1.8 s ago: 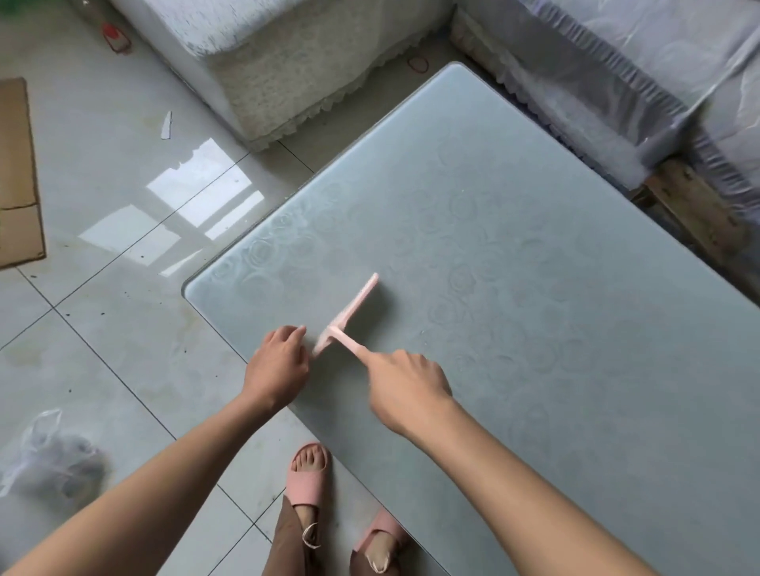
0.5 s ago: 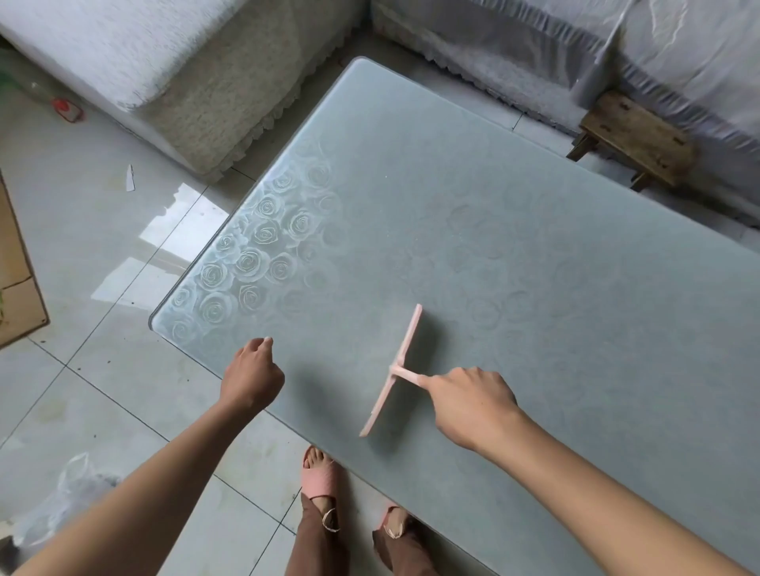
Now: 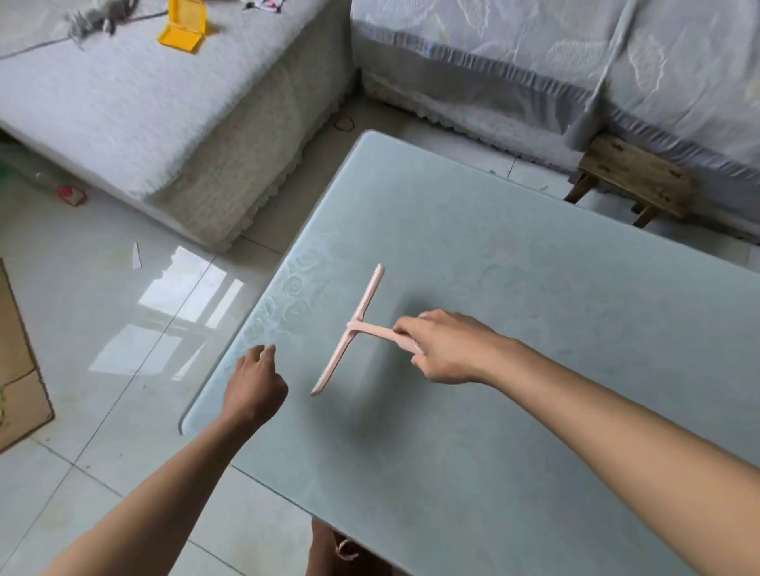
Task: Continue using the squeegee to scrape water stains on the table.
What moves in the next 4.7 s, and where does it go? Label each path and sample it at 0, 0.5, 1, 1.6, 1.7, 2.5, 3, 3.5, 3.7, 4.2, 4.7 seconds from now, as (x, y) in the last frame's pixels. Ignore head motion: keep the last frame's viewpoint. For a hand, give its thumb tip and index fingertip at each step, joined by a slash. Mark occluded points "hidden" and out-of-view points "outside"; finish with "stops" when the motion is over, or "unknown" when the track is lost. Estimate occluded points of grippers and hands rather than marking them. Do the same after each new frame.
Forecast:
pink squeegee: (357, 327) (320, 273) (279, 261) (276, 256) (316, 266) (346, 239) (383, 232) (407, 213) (365, 173) (408, 177) (433, 181)
left hand: (261, 369)/(265, 337) (249, 295)/(254, 278) (260, 276)/(257, 301) (264, 277)/(267, 299) (265, 282)/(267, 300) (295, 250)/(289, 234) (322, 224)/(301, 213) (339, 219)/(306, 213) stops
right hand: (409, 346)/(396, 333) (367, 299)/(348, 281) (331, 280)/(318, 271) (326, 268)/(316, 263) (360, 277)/(350, 274) (392, 245)/(376, 230) (428, 236)/(409, 213) (459, 232)/(433, 208) (414, 177)/(394, 166) (450, 177)/(431, 166) (485, 198)/(465, 186)

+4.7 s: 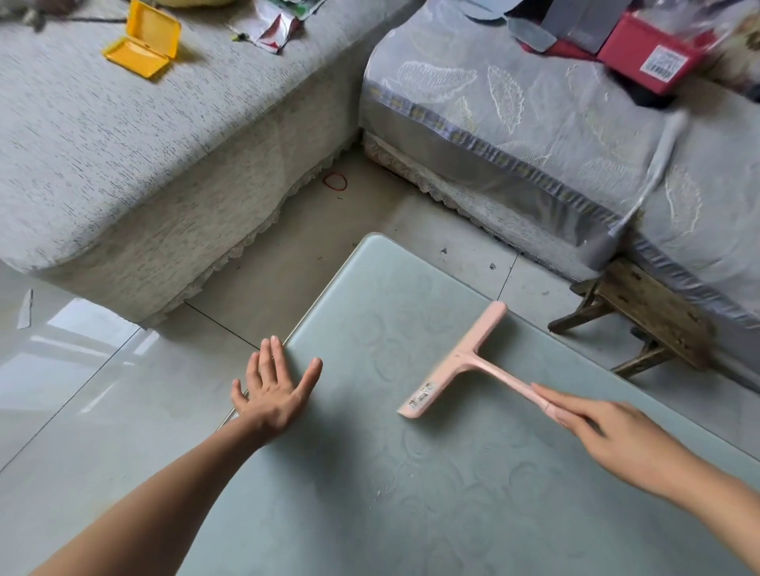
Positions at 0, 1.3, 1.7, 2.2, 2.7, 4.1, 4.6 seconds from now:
pink squeegee: (469, 359) (396, 473) (260, 477) (315, 497) (495, 568) outside outside
left hand: (315, 363)/(274, 338) (224, 419)/(226, 401) (210, 456)/(216, 411) (251, 505)/(243, 438) (278, 548)/(298, 477) (215, 562)/(233, 482) outside/(138, 522)
right hand: (548, 411)/(521, 387) (474, 504)/(437, 476) (368, 530)/(333, 494) (405, 558)/(368, 514) outside outside outside

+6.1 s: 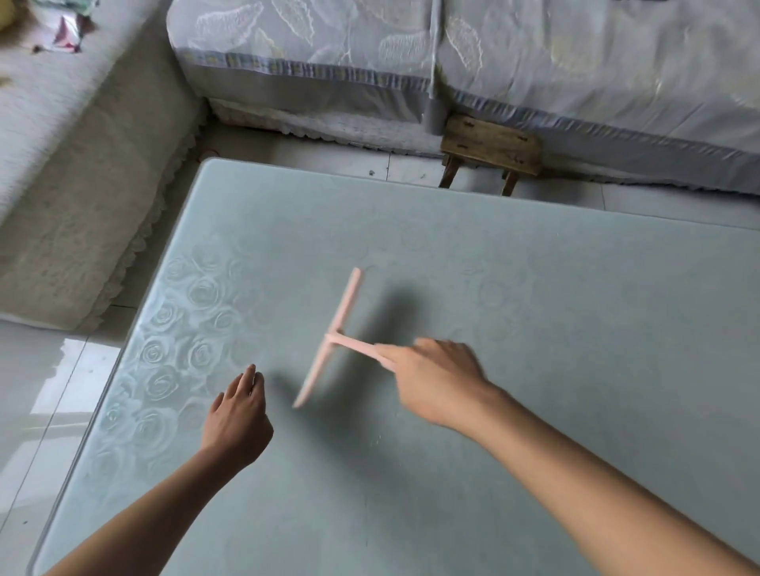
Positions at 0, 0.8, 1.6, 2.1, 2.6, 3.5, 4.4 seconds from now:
pink squeegee: (336, 337) (390, 190) (396, 179) (461, 174) (534, 161) (572, 239) (526, 197)
left hand: (253, 403)/(260, 361) (294, 314)/(296, 273) (333, 277)/(335, 245) (336, 271)/(332, 253) (394, 248)/(402, 220) (409, 269)/(422, 247) (375, 290)/(390, 261)
right hand: (397, 361)/(359, 336) (431, 230)/(411, 212) (432, 230)/(414, 188) (490, 205)/(473, 170) (563, 205)/(545, 168) (583, 286)/(586, 232) (541, 240)/(531, 209)

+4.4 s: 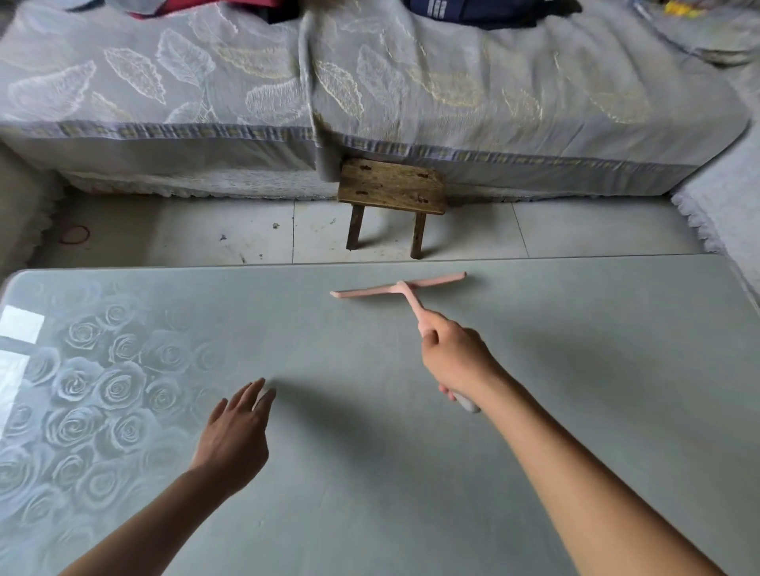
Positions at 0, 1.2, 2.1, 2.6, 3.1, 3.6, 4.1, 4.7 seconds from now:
pink squeegee: (404, 289) (234, 422) outside (355, 561) (610, 479) outside outside outside
left hand: (249, 422)/(270, 373) (164, 569)/(181, 491) outside/(85, 568) outside/(170, 500) outside/(370, 532) outside/(506, 533) outside outside
right hand: (428, 340)/(412, 301) (290, 453)/(243, 421) outside outside (748, 542)/(757, 544) outside outside outside

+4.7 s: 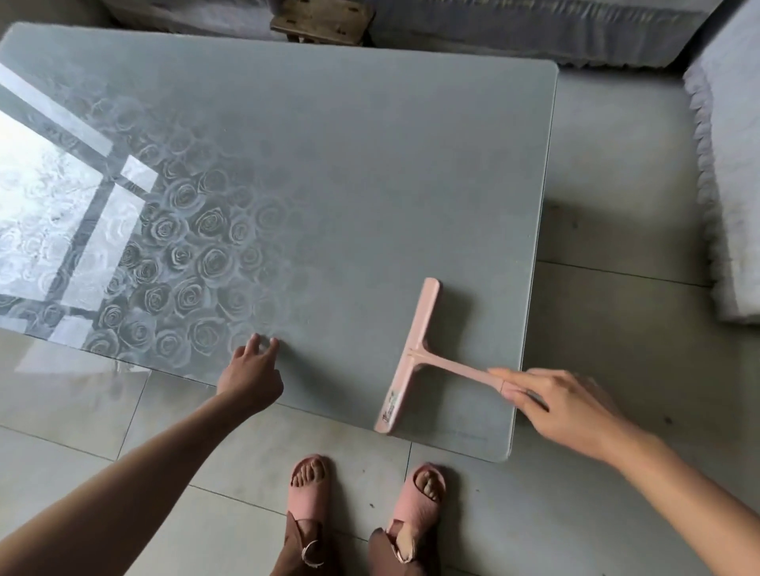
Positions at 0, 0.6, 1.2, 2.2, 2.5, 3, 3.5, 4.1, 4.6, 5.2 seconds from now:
pink squeegee: (419, 355) (419, 349) (353, 335) (170, 303) (129, 311) (102, 303) (108, 295) (53, 278) (88, 288) (380, 308)
left hand: (274, 369)/(274, 332) (260, 366)/(277, 331) (191, 366)/(198, 330) (103, 387)/(123, 363) (94, 387)/(106, 356) (79, 386)/(99, 356) (68, 381)/(85, 360) (82, 374)/(91, 355) (64, 371)/(83, 352) (259, 327)/(226, 295)
right hand: (503, 384)/(481, 363) (508, 382)/(486, 358) (424, 368)/(406, 339) (227, 324)/(215, 304) (172, 325)/(165, 308) (145, 320)/(139, 301) (151, 316)/(121, 296) (93, 295)/(75, 281) (136, 316)/(106, 297) (452, 378)/(429, 333)

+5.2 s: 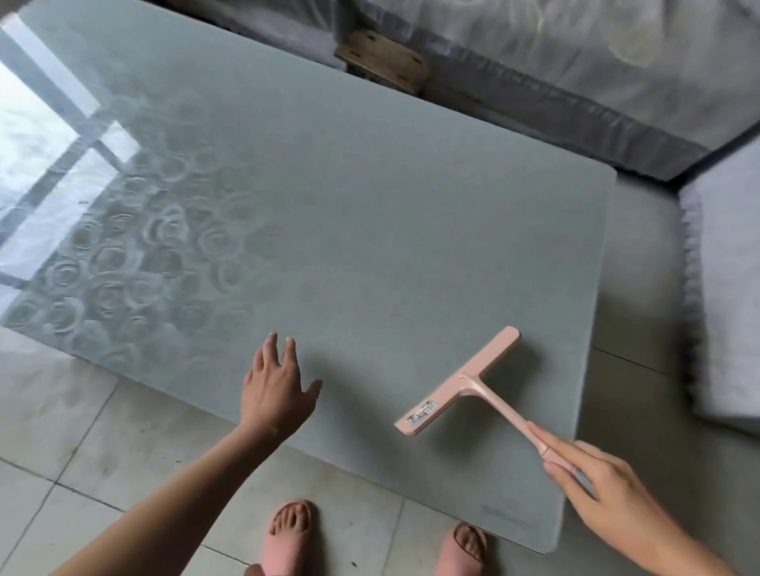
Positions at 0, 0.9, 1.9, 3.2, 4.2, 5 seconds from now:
pink squeegee: (468, 381) (574, 341) (416, 246) (248, 214) (357, 174) (608, 229)
left hand: (322, 373)/(286, 330) (405, 403)/(379, 332) (327, 345)/(282, 318) (272, 322)/(214, 314) (283, 321)/(246, 293) (467, 295)/(435, 274)
right hand: (546, 471)/(527, 421) (651, 392)/(633, 355) (481, 288)/(455, 258) (307, 227)/(278, 215) (421, 192)/(393, 177) (674, 252)/(649, 227)

